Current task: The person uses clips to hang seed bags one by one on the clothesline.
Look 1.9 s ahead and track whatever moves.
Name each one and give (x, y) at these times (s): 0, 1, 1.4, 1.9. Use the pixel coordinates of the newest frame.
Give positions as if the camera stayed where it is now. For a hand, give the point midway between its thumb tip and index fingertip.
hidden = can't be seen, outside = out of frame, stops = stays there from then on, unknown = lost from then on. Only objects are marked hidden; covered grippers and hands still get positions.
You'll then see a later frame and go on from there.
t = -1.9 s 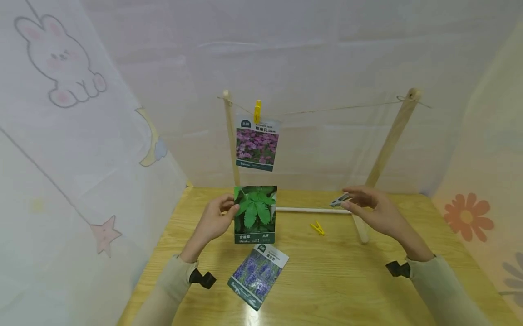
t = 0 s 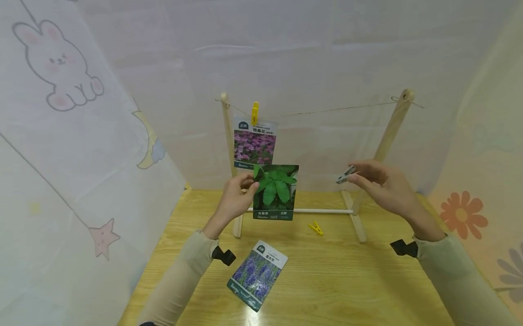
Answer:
green leaf seed bag: (275, 193) (287, 182) (289, 174) (292, 167)
gray clip: (346, 176) (346, 153) (342, 145) (342, 134)
left hand: (264, 181) (275, 170) (277, 163) (281, 157)
right hand: (355, 173) (356, 149) (353, 141) (352, 128)

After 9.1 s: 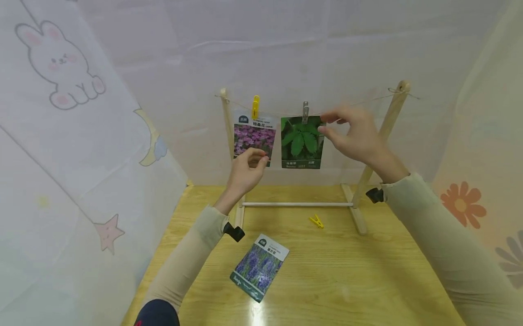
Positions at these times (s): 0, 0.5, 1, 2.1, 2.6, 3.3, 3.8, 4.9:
left hand: (273, 157) (267, 171) (262, 184) (259, 212) (259, 223) (262, 236) (262, 243) (262, 254)
right hand: (327, 124) (326, 150) (328, 164) (321, 190) (320, 199) (319, 208) (317, 213) (317, 222)

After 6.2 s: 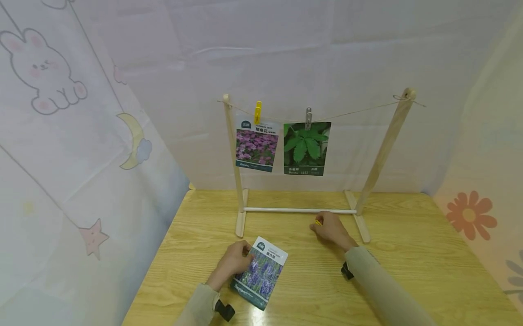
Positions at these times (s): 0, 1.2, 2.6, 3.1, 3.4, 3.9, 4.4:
lavender seed bag: (260, 273) (262, 269) (272, 262) (277, 257) (281, 256) (283, 252) (289, 248)
yellow clip: (318, 222) (321, 217) (329, 212) (335, 209) (339, 206) (343, 202) (346, 197)
left hand: (258, 255) (260, 252) (269, 245) (273, 243) (277, 240) (279, 236) (285, 233)
right hand: (319, 226) (321, 218) (329, 209) (336, 205) (340, 200) (344, 195) (348, 192)

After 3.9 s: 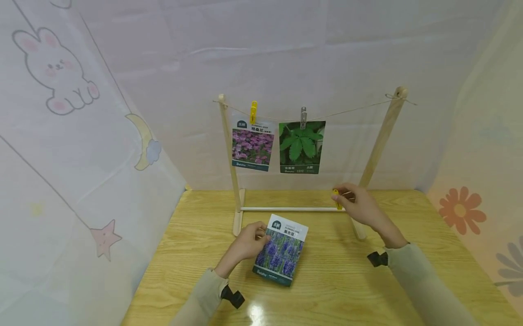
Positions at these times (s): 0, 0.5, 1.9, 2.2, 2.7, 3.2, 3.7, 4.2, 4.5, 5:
lavender seed bag: (280, 250) (286, 245) (303, 230) (307, 226) (314, 216) (320, 209) (324, 202) (330, 197) (332, 194) (334, 184)
yellow clip: (338, 199) (341, 194) (355, 177) (358, 172) (362, 164) (363, 155) (365, 148) (367, 141) (368, 136) (368, 128)
left hand: (276, 235) (281, 231) (296, 220) (296, 220) (305, 208) (310, 203) (316, 196) (321, 190) (322, 183) (324, 176)
right hand: (339, 193) (343, 190) (360, 171) (363, 165) (367, 156) (368, 148) (369, 140) (372, 131) (373, 126) (375, 117)

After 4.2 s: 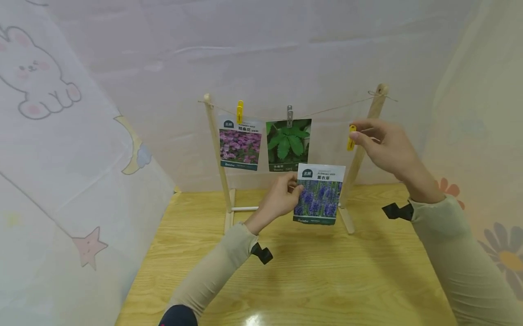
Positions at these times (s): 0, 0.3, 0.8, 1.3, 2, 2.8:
lavender seed bag: (319, 194) (320, 190) (322, 180) (327, 171) (332, 156) (337, 148)
yellow clip: (351, 138) (352, 133) (353, 125) (353, 117) (355, 110) (352, 101)
left hand: (310, 187) (310, 180) (312, 173) (316, 164) (322, 151) (327, 144)
right hand: (356, 128) (357, 123) (358, 114) (359, 107) (361, 95) (359, 86)

